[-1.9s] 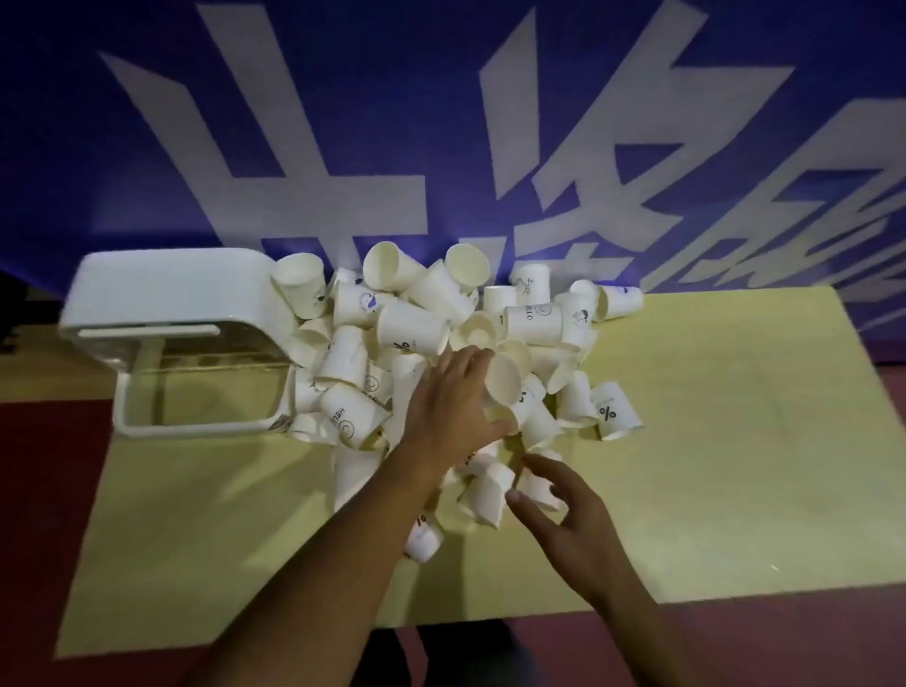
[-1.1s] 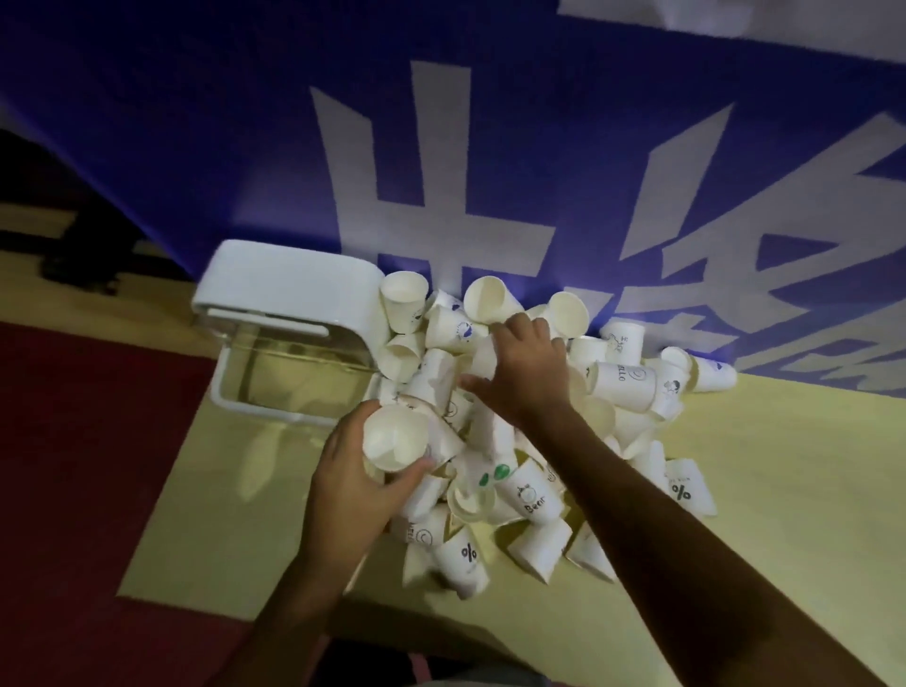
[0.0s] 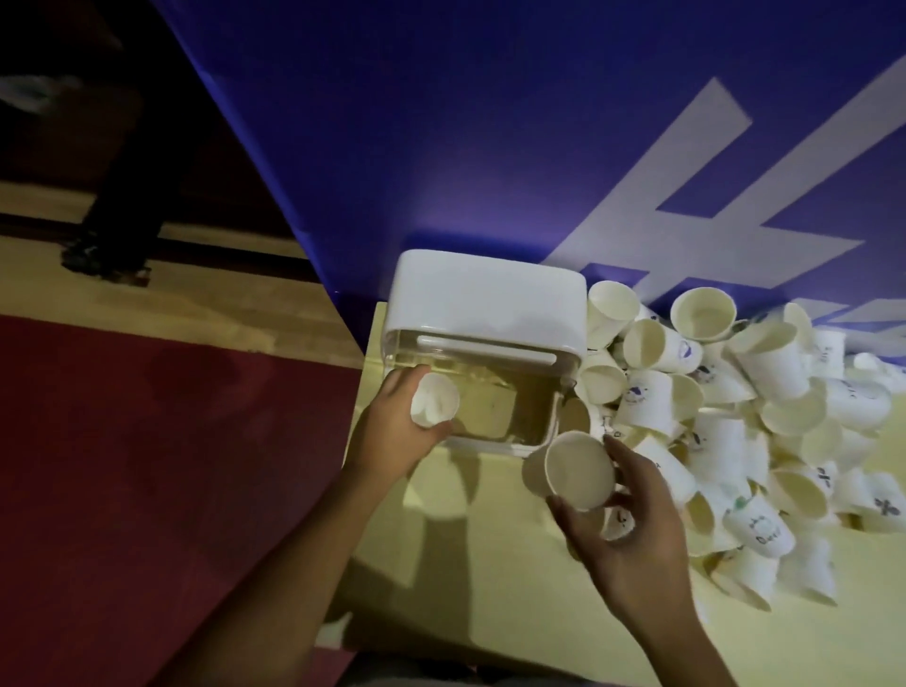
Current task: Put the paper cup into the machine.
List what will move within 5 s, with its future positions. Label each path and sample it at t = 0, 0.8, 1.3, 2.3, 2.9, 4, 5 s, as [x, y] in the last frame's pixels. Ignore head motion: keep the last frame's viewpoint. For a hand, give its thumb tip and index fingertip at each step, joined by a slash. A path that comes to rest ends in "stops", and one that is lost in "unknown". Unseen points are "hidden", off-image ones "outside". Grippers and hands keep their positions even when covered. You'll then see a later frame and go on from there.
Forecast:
white paper cup: [435, 401] [414, 401] hidden hidden hidden hidden hidden
white paper cup with percent sign: [571, 470] [441, 401] [425, 408] [419, 407] [419, 407] [419, 407] hidden
white paper cup: [772, 358] [772, 358] [772, 358] [772, 358] [784, 371] [619, 412] [425, 407]
white paper cup: [793, 409] [793, 409] [793, 409] [793, 409] [793, 409] [805, 407] [511, 442]
left hand: [458, 428]/[432, 372] [405, 422]/[408, 380] [398, 407]/[415, 383] [727, 457]/[713, 402] [831, 338]/[763, 318] [682, 449]/[636, 378] [442, 437]/[418, 382]
right hand: [550, 506]/[596, 448] [420, 425]/[457, 376] [415, 433]/[433, 377] [687, 540]/[693, 511] [860, 556]/[865, 535] [791, 436]/[836, 383] [491, 465]/[531, 416]

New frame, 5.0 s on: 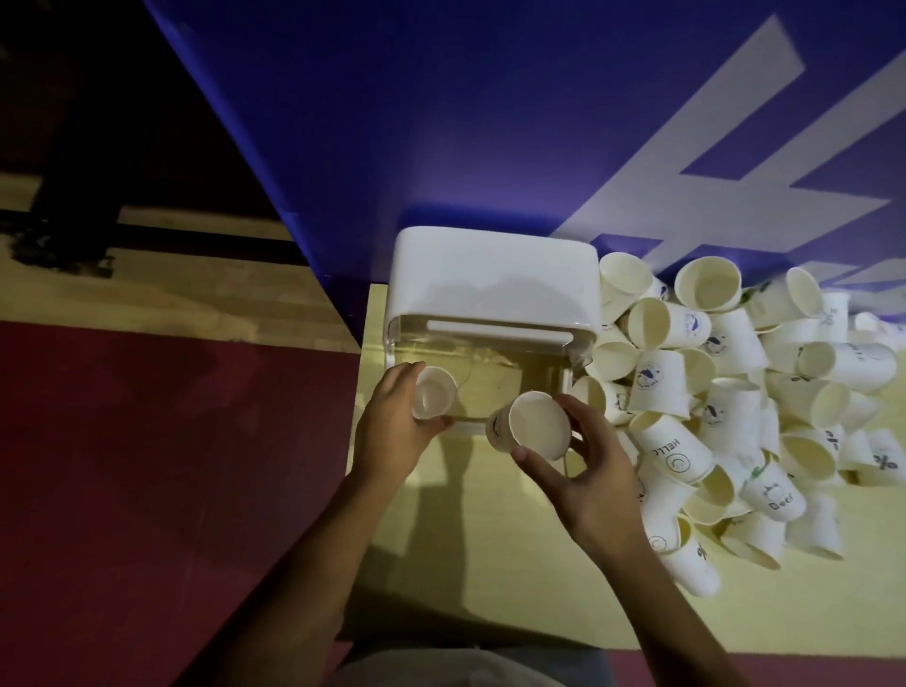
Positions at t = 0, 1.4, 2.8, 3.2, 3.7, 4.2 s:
white paper cup: [531, 426] [434, 392] [418, 391] stops
white paper cup with blue logo: [668, 324] [668, 324] [722, 340] [734, 349] [586, 399] [363, 449]
white paper cup: [786, 297] [786, 297] [780, 297] [771, 296] [746, 365] [460, 398]
left hand: [454, 424]/[425, 368] [417, 395]/[414, 365] [735, 362]/[713, 308] [767, 370]/[735, 315] [618, 418]/[581, 366] [395, 471]/[363, 426]
right hand: [515, 453]/[554, 400] [441, 420]/[472, 364] [821, 319]/[851, 297] [786, 303]/[818, 279] [775, 394]/[819, 337] [439, 435]/[477, 372]

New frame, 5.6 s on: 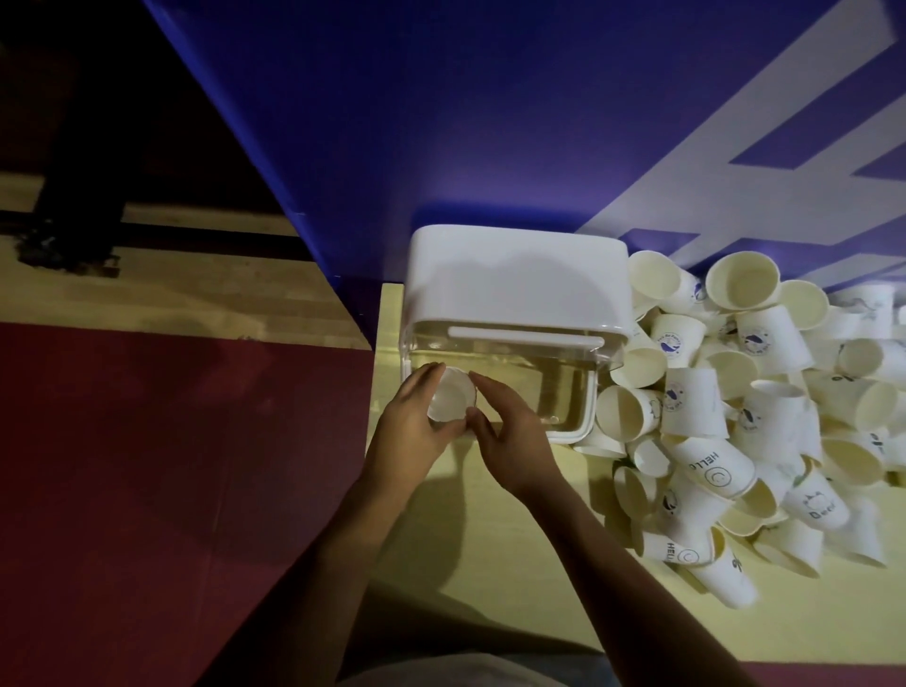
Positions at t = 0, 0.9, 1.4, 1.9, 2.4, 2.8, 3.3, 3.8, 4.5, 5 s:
white paper cup with blue logo: [769, 421] [769, 421] [770, 403] [801, 396] [772, 386] [750, 398] [474, 436] [451, 394] [438, 397] hidden
white HELLO paper cup: [872, 360] [872, 360] [872, 360] [872, 360] [871, 358] outside [610, 445] [546, 437] [473, 401] [449, 394]
left hand: [470, 418]/[448, 370] [722, 462]/[706, 404] [863, 416]/[790, 371] [857, 405]/[816, 382] [841, 418]/[803, 390] [842, 457]/[764, 372] [512, 474]/[476, 413] [460, 421]/[440, 363] [457, 444]/[416, 363] [421, 402]/[431, 371]
right hand: [473, 408]/[471, 374] [709, 484]/[692, 464] outside outside [899, 393]/[905, 338] outside [632, 498]/[658, 420] [547, 481]/[581, 407] [447, 429]/[487, 365] [426, 421]/[455, 362]

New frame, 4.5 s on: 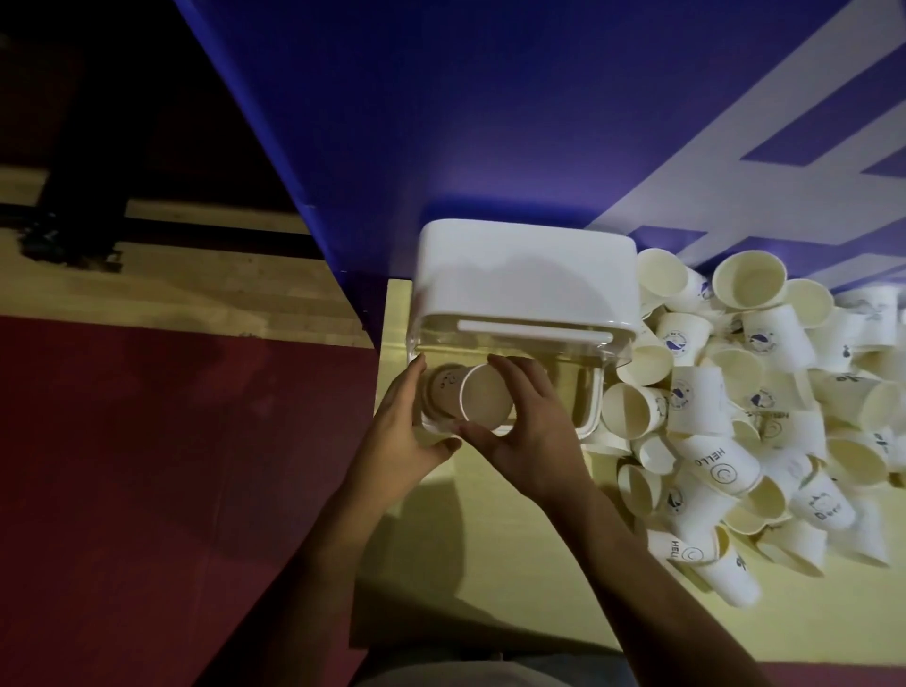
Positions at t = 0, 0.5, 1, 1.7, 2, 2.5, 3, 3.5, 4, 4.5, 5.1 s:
white HELLO paper cup: [478, 395] [453, 390] [460, 390] [454, 392] [454, 392] [454, 392] [454, 392] hidden hidden hidden hidden
white paper cup with blue print: [750, 280] [750, 280] [750, 280] [757, 283] [724, 280] [777, 307] [685, 364] [456, 403] [454, 387] [441, 390] hidden
white paper cup: [864, 402] [864, 402] [864, 402] [864, 402] [864, 402] [860, 398] outside [614, 423] [564, 414] [484, 393] [454, 387]
left hand: [462, 439]/[422, 358] [427, 396]/[436, 366] [451, 405]/[451, 376] [815, 316]/[769, 247] [775, 304]/[731, 265] [885, 341]/[827, 278] [788, 408]/[734, 322] [503, 445]/[452, 374] [482, 423]/[448, 363] [469, 422]/[444, 362] [432, 395]/[433, 367]
right hand: [453, 422]/[494, 359] [432, 414]/[461, 357] [501, 425]/[515, 377] [887, 538]/[894, 526] outside [842, 424]/[883, 378] outside [600, 462]/[639, 384] [545, 445]/[588, 378] [456, 428]/[502, 354] [441, 416]/[461, 353]

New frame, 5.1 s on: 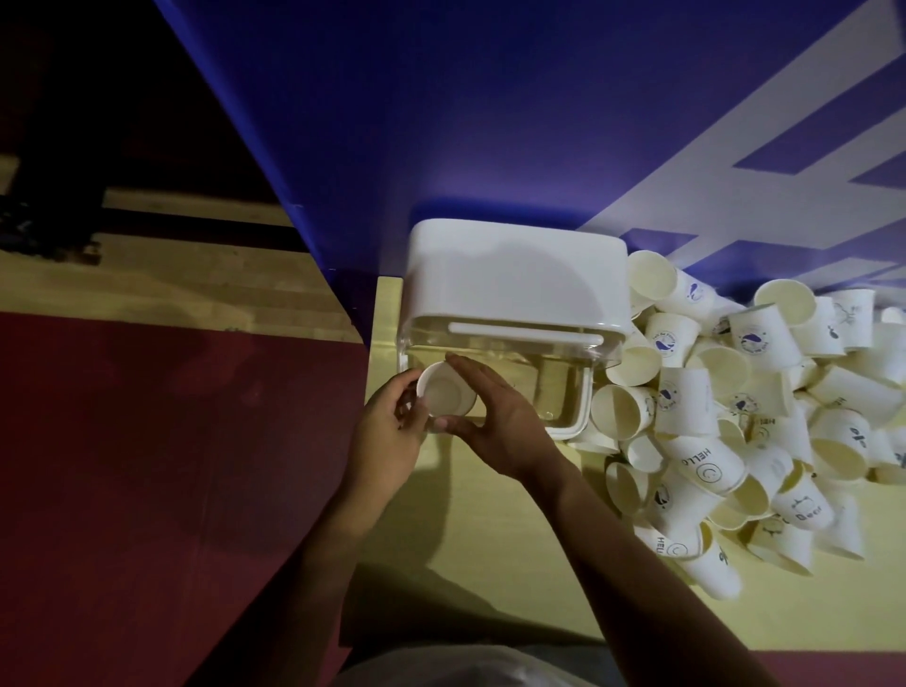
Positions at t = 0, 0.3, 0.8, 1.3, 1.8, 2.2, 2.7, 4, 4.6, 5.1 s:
white paper cup with blue logo: [764, 339] [764, 339] [764, 339] [769, 343] [740, 336] [824, 345] [822, 370] [445, 391] hidden hidden
white paper cup: [856, 392] [856, 392] [856, 392] [856, 392] [856, 392] [859, 396] outside [548, 412] [447, 386] [451, 388]
left hand: [424, 398]/[425, 369] [428, 398]/[430, 372] [662, 444]/[651, 400] [794, 373]/[832, 337] [760, 343]/[791, 327] [883, 364]/[864, 332] [895, 400]/[847, 341] [468, 426]/[436, 367] [417, 389]/[418, 361] [435, 399]/[435, 366]
right hand: [433, 420]/[453, 355] [440, 424]/[458, 349] [649, 461]/[669, 413] [882, 504]/[895, 466] outside [870, 414]/[883, 401] outside [530, 449]/[571, 381] [422, 421]/[457, 356] [441, 424]/[459, 350]

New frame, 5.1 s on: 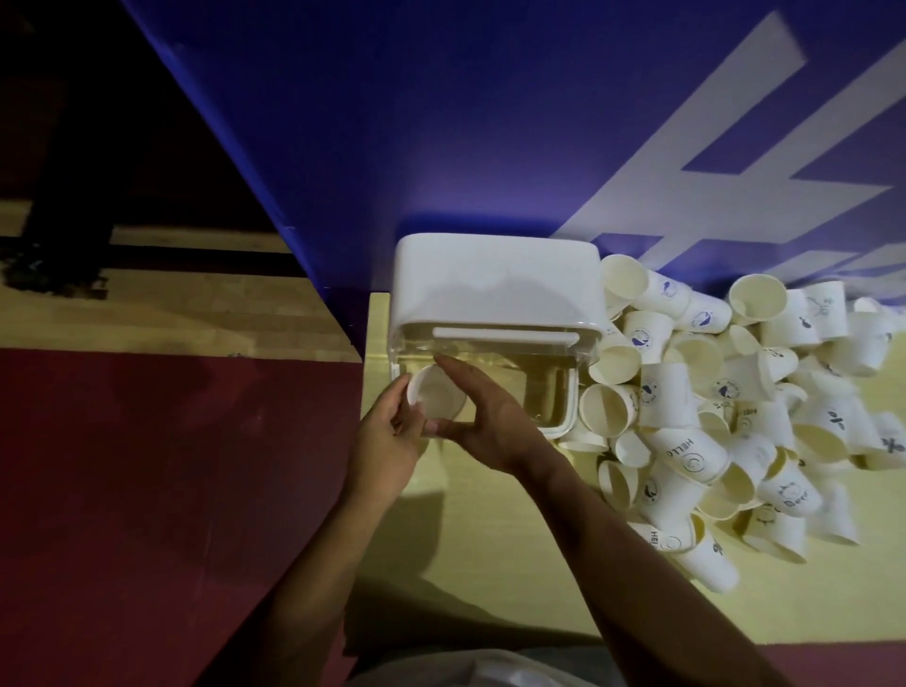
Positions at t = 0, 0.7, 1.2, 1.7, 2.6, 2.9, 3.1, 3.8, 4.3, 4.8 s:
white paper cup with blue logo: [667, 395] [667, 395] [680, 388] [769, 374] [673, 389] [510, 408] [431, 405] [431, 394] hidden hidden
white paper cup with percent sign: [824, 428] [824, 428] [824, 428] [810, 422] [845, 391] [679, 390] [575, 408] [513, 409] [434, 388] [435, 391]
left hand: [419, 402]/[418, 371] [716, 421]/[665, 378] [712, 416]/[670, 369] [809, 400]/[764, 339] [725, 416]/[668, 352] [560, 440]/[503, 373] [471, 434]/[423, 372] [438, 420]/[421, 374] [400, 383]/[407, 360] [419, 400]/[420, 370]
right hand: [425, 425]/[440, 354] [748, 491]/[748, 466] [862, 479]/[858, 458] [826, 473]/[812, 417] [818, 431]/[848, 365] [648, 429]/[688, 362] [547, 450]/[584, 378] [489, 440]/[528, 380] [414, 417]/[450, 356] [432, 424]/[442, 354]

